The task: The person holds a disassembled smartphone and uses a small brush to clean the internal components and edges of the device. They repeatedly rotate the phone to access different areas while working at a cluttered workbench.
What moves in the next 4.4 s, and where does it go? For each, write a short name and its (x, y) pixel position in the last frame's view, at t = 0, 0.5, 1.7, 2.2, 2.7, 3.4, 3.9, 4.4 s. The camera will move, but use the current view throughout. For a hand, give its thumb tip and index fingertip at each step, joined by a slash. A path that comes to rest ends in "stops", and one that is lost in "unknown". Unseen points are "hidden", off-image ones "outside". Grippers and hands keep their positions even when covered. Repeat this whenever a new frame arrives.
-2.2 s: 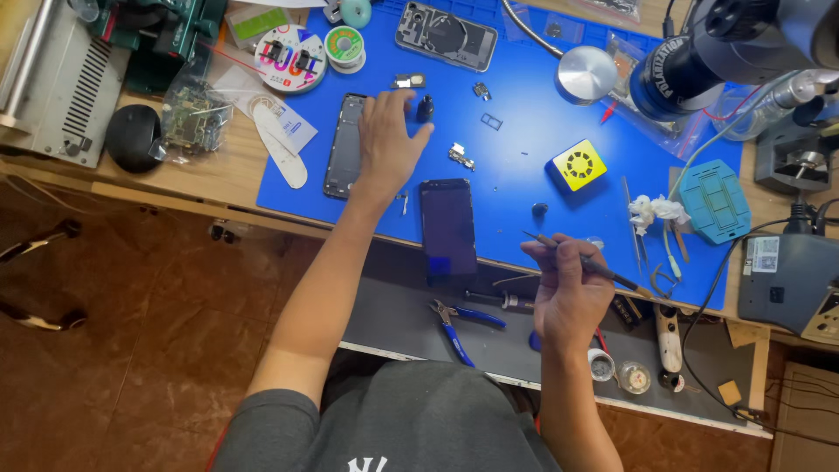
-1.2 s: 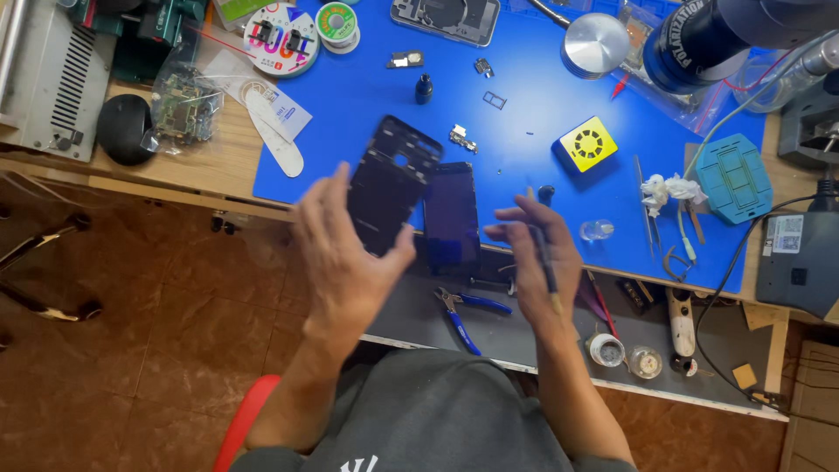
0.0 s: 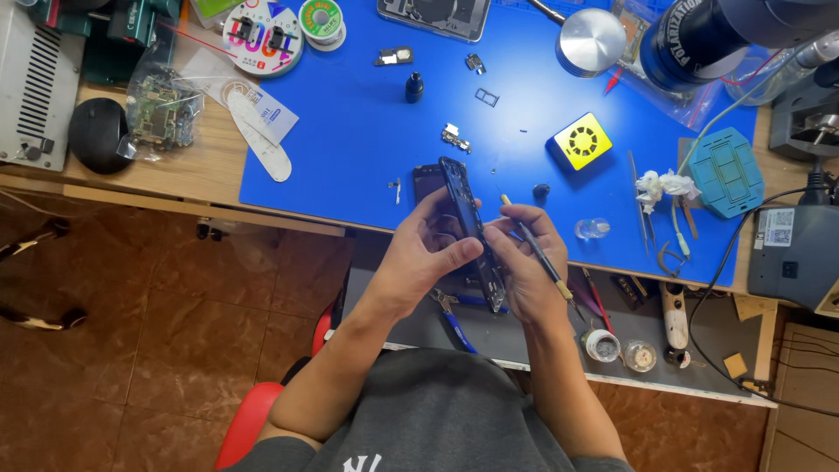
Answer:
black phone back housing: (472, 233) (467, 248) (414, 190) (451, 186) (448, 181) (460, 191) (463, 201) (471, 212)
black and gold precision knife: (537, 250) (570, 262) (488, 34) (518, 26) (570, 12) (536, 206) (544, 213) (544, 215)
round silver gooseneck lamp: (591, 41) (591, 41) hidden hidden (501, 55) stops
left hand: (485, 250)/(468, 189) (484, 270)/(469, 207) (415, 191)/(424, 170) (458, 185)/(451, 156) (450, 179)/(447, 155) (466, 191)/(463, 158) (474, 207)/(468, 168) (488, 226)/(477, 174)
right hand: (488, 230)/(506, 210) (564, 234)/(540, 204) outside/(522, 0) unknown

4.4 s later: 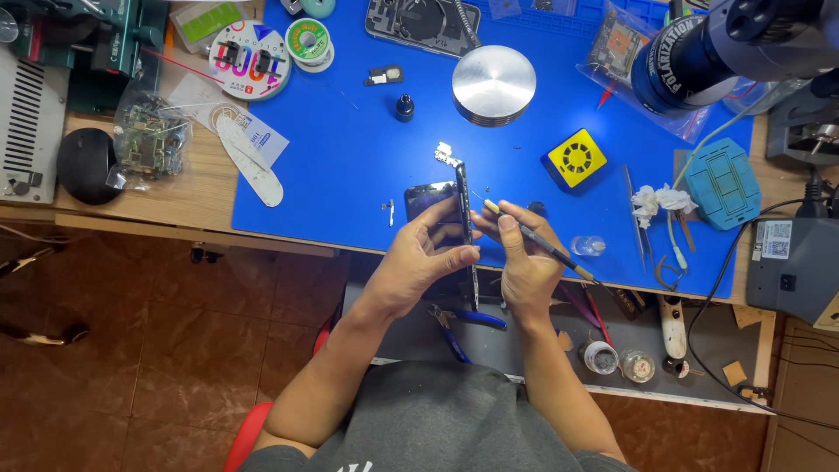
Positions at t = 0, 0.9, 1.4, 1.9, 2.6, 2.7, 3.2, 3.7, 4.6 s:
black phone back housing: (467, 236) (470, 249) (472, 248) (467, 246) (475, 254) (479, 260) (403, 228) (390, 255) (434, 299)
black and gold precision knife: (540, 241) (546, 245) (541, 247) (540, 251) (539, 256) (536, 251) (605, 270) (512, 223) (506, 217)
left hand: (483, 257)/(471, 198) (483, 268)/(471, 208) (484, 269)/(469, 208) (484, 273)/(467, 208) (492, 289)/(471, 213) (497, 301)/(471, 213) (412, 254)/(399, 203) (397, 281)/(396, 229) (433, 325)/(443, 264)
right hand: (502, 215)/(499, 200) (502, 216)/(502, 208) (498, 219)/(499, 209) (491, 226)/(495, 216) (516, 224)/(512, 210) (495, 222)/(506, 204) (581, 273)/(548, 301) (499, 243)/(520, 212) (582, 316)/(589, 303)

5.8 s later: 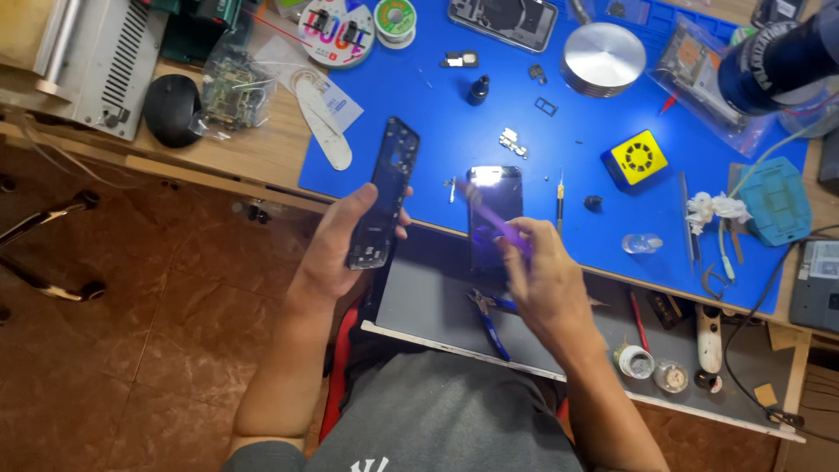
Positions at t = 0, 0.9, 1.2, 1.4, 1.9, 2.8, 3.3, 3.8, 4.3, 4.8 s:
black phone back housing: (384, 193) (419, 191) (418, 190) (417, 190) (424, 191) (440, 210) (445, 223) (459, 224) (464, 220) (455, 183)
purple toothbrush: (496, 220) (484, 220) (500, 193) (502, 190) (489, 222) (548, 214) (527, 226) (556, 205) (538, 228) (553, 332)
left hand: (372, 179)/(404, 207) (412, 181)/(445, 207) (410, 184)/(437, 210) (407, 187)/(434, 214) (411, 185)/(437, 218) (412, 170)/(483, 181) (417, 190)/(487, 185) (440, 218)/(483, 216) (452, 211)/(497, 215) (451, 175)/(468, 152)
right hand: (501, 243)/(511, 229) (500, 224)/(484, 214) (514, 207)/(502, 195) (516, 200)/(504, 191) (505, 229)/(487, 222) (564, 223)/(551, 215) (542, 233)/(523, 226) (576, 215)/(562, 208) (547, 235)/(532, 222) (557, 341)/(553, 332)

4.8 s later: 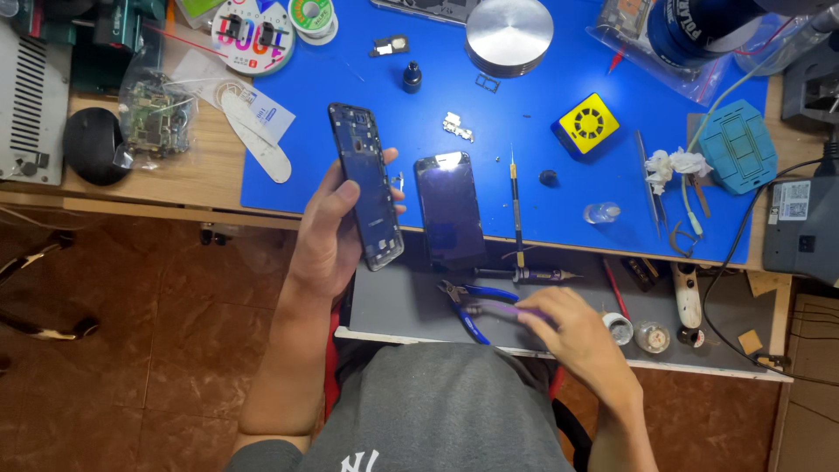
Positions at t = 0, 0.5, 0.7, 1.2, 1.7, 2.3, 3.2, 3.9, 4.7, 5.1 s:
black phone back housing: (367, 186) (383, 201) (392, 199) (457, 193) (473, 185) (470, 194) stops
black and gold precision knife: (516, 214) (526, 224) (533, 216) (567, 164) (565, 141) (568, 146) (552, 141) (552, 146) (551, 158) (547, 158)
left hand: (355, 181)/(379, 149) (378, 208)/(384, 158) (388, 204)/(394, 156) (462, 203)/(462, 154) (484, 201)/(475, 141) (476, 201)/(479, 156) (476, 198)/(470, 156) (482, 203)/(471, 154) (482, 213)/(462, 158) (482, 211)/(461, 156)
right hand: (520, 320)/(517, 310) (513, 244)/(528, 221) (523, 249)/(533, 226) (522, 175)/(527, 164) (529, 162)/(531, 161) (530, 155)/(528, 155) (504, 172)/(510, 170) (498, 174)/(503, 173) (495, 188)/(502, 178) (494, 189)/(502, 178)

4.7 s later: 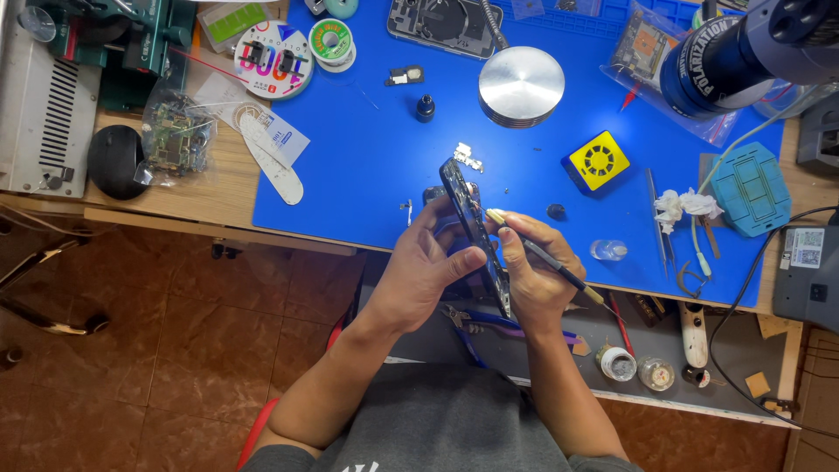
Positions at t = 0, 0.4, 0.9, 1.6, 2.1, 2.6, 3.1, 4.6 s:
black phone back housing: (475, 237) (474, 238) (473, 238) (471, 238) (418, 217) (363, 169) (357, 151) (382, 172)
black and gold precision knife: (547, 260) (543, 257) (542, 257) (551, 262) (610, 280) (537, 195) (444, 117) (565, 168)
small black dropper bottle: (425, 108) (425, 108) (425, 108) (425, 108) (425, 108) (425, 108) (425, 105) (403, 154)
left hand: (487, 254)/(470, 194) (487, 253)/(469, 192) (485, 253)/(468, 192) (485, 255)/(469, 194) (425, 226)/(415, 182) (349, 168)/(365, 148) (342, 146)/(373, 146) (352, 174)/(400, 183)
right hand: (501, 227)/(508, 218) (500, 228)/(508, 217) (498, 229)/(506, 218) (513, 233)/(518, 224) (582, 247)/(588, 227) (513, 157)/(502, 135) (413, 124)/(440, 99) (557, 155)/(523, 134)

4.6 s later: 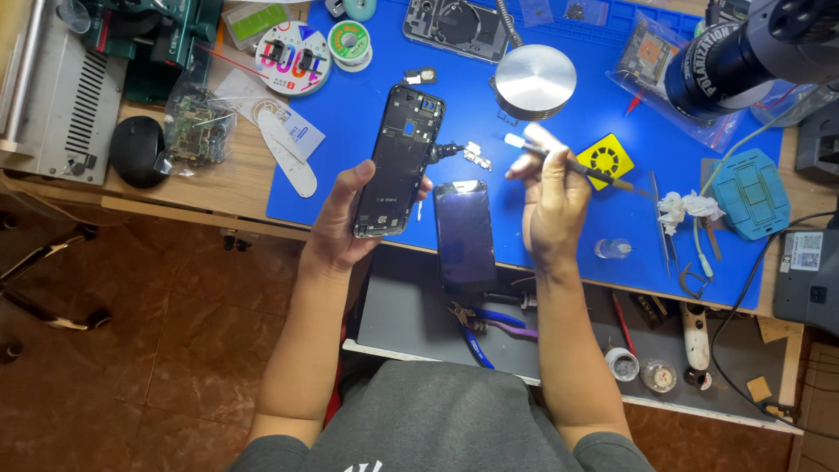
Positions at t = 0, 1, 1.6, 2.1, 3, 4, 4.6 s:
black phone back housing: (399, 161) (401, 170) (396, 151) (426, 188) (473, 221) stops
black and gold precision knife: (572, 165) (557, 169) (568, 175) (551, 220) (535, 246) stops
left hand: (370, 161)/(415, 172) (372, 168)/(418, 174) (387, 151)/(404, 144) (424, 190)/(428, 168) (485, 234)/(476, 189) stops
right hand: (564, 152)/(531, 132) (538, 151)/(517, 153) (553, 155)/(531, 155) (512, 201)/(515, 186) (512, 227)/(511, 213) stops

